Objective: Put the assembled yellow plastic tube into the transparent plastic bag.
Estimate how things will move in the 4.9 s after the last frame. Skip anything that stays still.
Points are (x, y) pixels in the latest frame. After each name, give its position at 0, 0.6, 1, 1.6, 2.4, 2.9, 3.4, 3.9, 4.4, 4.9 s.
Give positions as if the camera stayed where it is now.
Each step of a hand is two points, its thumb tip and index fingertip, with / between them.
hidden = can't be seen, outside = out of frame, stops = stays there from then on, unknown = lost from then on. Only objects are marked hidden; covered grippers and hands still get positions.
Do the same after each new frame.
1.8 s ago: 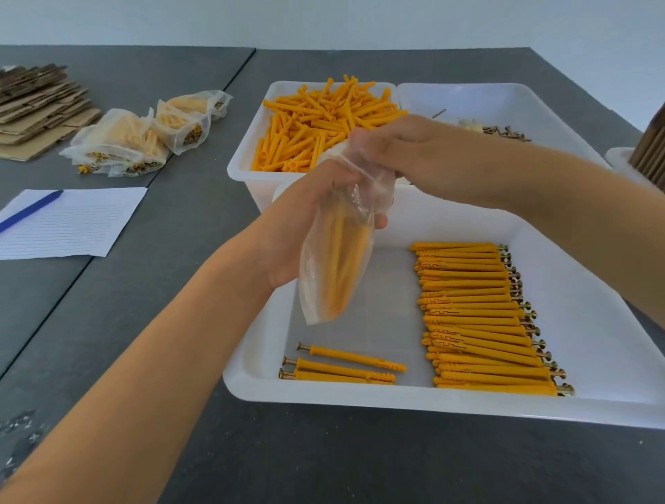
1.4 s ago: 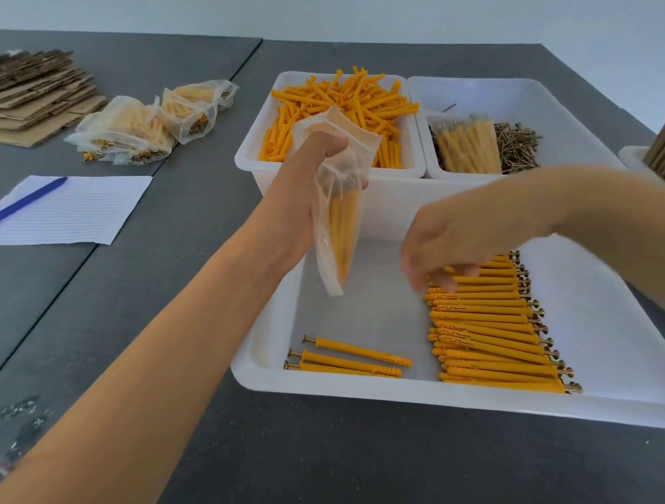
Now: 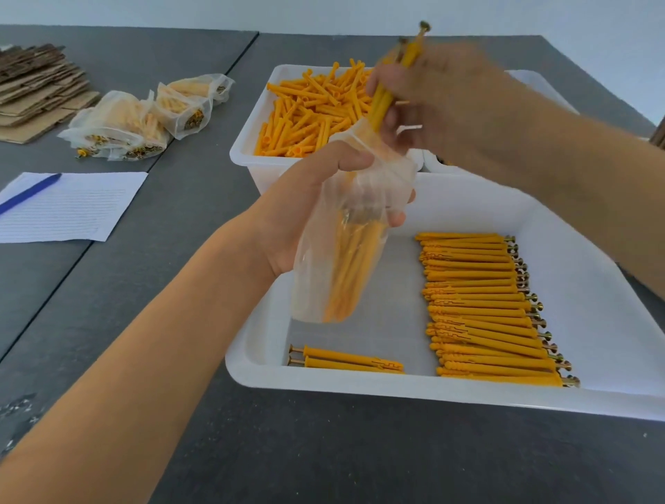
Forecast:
clear zip bag: (340, 212) (348, 238) (347, 215) (322, 187) (351, 235) (354, 244) (342, 220) (331, 201) (329, 202) (347, 224)
pair of yellow tubes with screws: (380, 106) (352, 208) hidden hidden hidden hidden hidden hidden hidden hidden
pair of yellow tubes with screws: (347, 360) (347, 360) (347, 360) (339, 348) (445, 29) (375, 147) hidden hidden hidden hidden
yellow tube with screw: hidden hidden hidden (344, 357) (344, 357) (344, 357) (344, 357) (344, 357) (366, 331) (484, 201)
right hand: (375, 81)/(369, 108) (359, 148)/(369, 179) (411, 246)/(435, 266) (322, 357)/(335, 331) (444, 4)/(441, 32) (357, 131)/(385, 178) unknown

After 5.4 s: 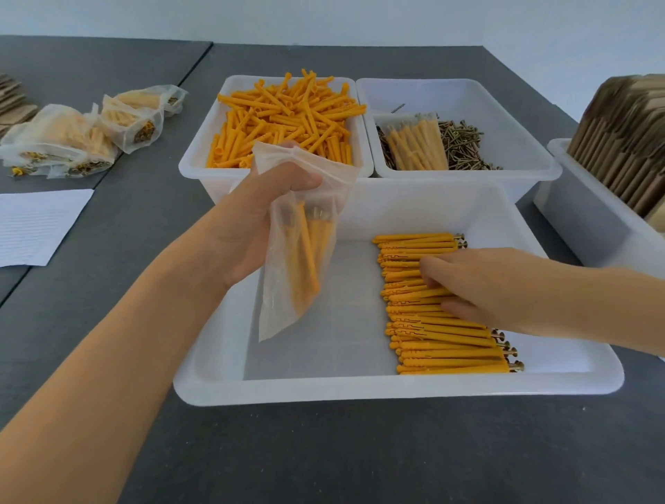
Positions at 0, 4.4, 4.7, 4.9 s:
clear zip bag: (301, 237) (315, 285) stops
left hand: (314, 177)/(310, 146) (344, 236)/(363, 214) (340, 243)/(358, 231) (341, 236)/(366, 212)

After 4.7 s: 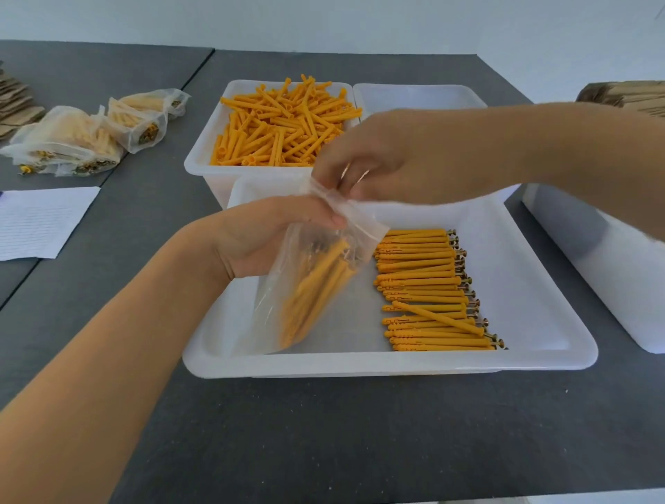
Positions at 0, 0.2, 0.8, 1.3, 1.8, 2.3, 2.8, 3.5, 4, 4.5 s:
pair of yellow tubes with screws: hidden hidden (420, 269) (429, 207) hidden hidden hidden hidden hidden hidden
pair of yellow tubes with screws: hidden hidden hidden hidden hidden hidden (413, 252) (412, 248) (370, 189) hidden
left hand: (336, 232)/(354, 224) (338, 225)/(361, 204) (338, 225)/(359, 204) (340, 228)/(359, 205) (341, 243)/(345, 225) (332, 231)/(349, 214) (329, 223)/(340, 210) (334, 222)/(348, 206) (335, 226)/(351, 213) (328, 223)/(358, 195)
right hand: (384, 166)/(353, 184) (433, 199)/(417, 225) (428, 278)/(428, 269) (464, 196)/(449, 211) (350, 167)/(328, 181) (427, 253)/(428, 240) (432, 261)/(422, 254) (427, 252)/(432, 254) (391, 168)/(383, 190) (403, 201)/(350, 212)

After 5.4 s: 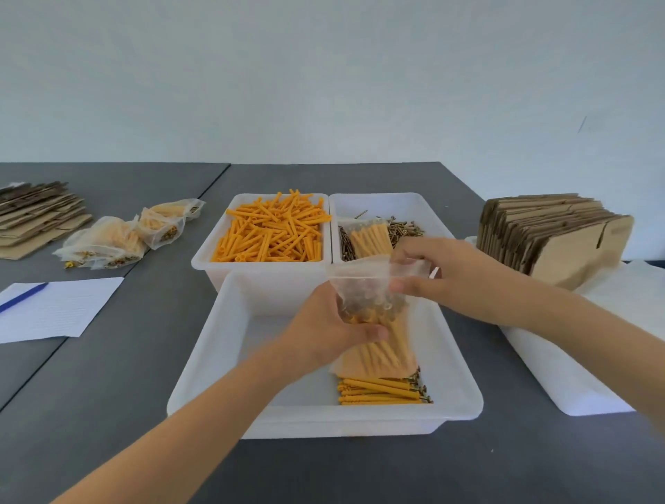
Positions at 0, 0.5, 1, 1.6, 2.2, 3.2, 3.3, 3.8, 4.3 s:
clear zip bag: (372, 320) (404, 342) (400, 344) (400, 345) (399, 347) (393, 352) (394, 353) (396, 356) (413, 343)
left hand: (383, 332)/(385, 293) (381, 319)/(384, 306) (362, 297)/(363, 299) (361, 297)/(362, 298) (370, 300)/(370, 302) (389, 304)/(389, 306) (393, 305)/(390, 308) (370, 314)/(357, 321) (384, 297)/(390, 273)
right hand: (384, 283)/(390, 277) (452, 310)/(460, 301) (455, 312)/(455, 317) (440, 311)/(442, 318) (424, 312)/(424, 311) (396, 310)/(405, 316) (399, 312)/(409, 321) (421, 319)/(438, 328) (442, 309)/(450, 318)

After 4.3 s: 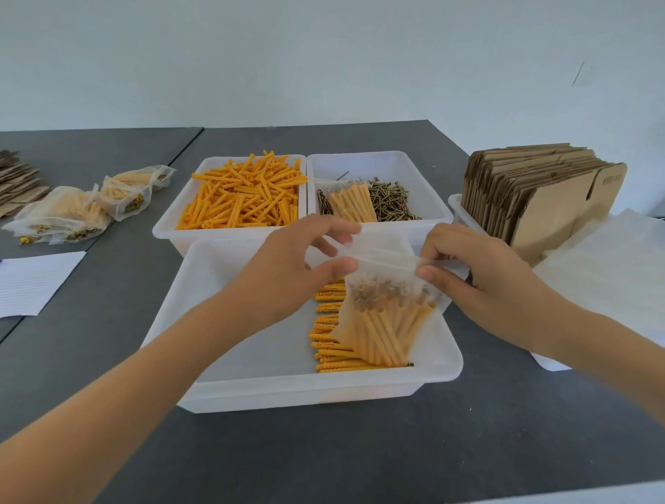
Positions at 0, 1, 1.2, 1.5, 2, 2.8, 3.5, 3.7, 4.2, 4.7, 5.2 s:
clear zip bag: (387, 306) (376, 309) (375, 311) (370, 313) (374, 312) (379, 303) (376, 303) (377, 283) (391, 170) (399, 203) (393, 201)
left hand: (355, 258)/(362, 232) (351, 259)/(350, 259) (351, 260)/(351, 261) (354, 263)/(356, 263) (354, 257)/(349, 261) (349, 255)/(345, 255) (344, 253)/(345, 259) (343, 232)/(348, 239) (394, 146)/(394, 160) (421, 179)/(405, 179) (542, 166)/(525, 173)
right hand: (417, 268)/(426, 278) (388, 263)/(388, 266) (376, 266)/(378, 266) (370, 264)/(369, 269) (377, 260)/(387, 270) (445, 270)/(454, 276) (413, 278)/(405, 269) (402, 233)/(405, 253) (588, 130)/(583, 124) (615, 286)/(586, 271) (629, 300)/(613, 276)

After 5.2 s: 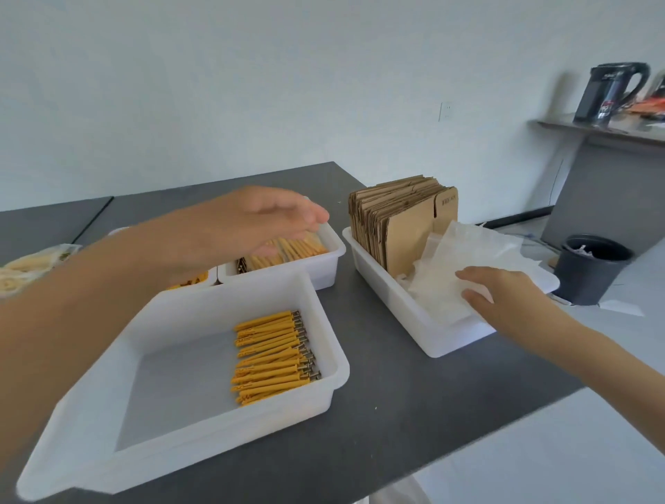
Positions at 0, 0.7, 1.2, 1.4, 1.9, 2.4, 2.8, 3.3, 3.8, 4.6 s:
clear zip bag: (468, 268) (365, 201) (189, 350) (172, 346) (211, 339) (213, 372) (203, 370) (174, 332) (165, 342) (176, 360)
yellow tube with screw: hidden hidden hidden hidden hidden hidden hidden (264, 315) (212, 308) (169, 376)
left hand: (333, 219)/(338, 220) (285, 207)/(293, 177) (201, 276)/(214, 262) (205, 282)/(215, 265) (242, 362)/(230, 282) (231, 383)/(235, 323) (238, 362)/(225, 306) (180, 283)/(205, 286) (175, 292)/(225, 296) (200, 319)/(217, 326)
right hand: (463, 289)/(455, 273) (415, 179)/(394, 216) (233, 294)/(242, 272) (211, 272)/(217, 315) (226, 306)/(205, 317) (282, 358)/(268, 344) (274, 356)/(272, 346) (285, 314)/(277, 317) (229, 270)/(224, 285) (293, 324)/(282, 312)

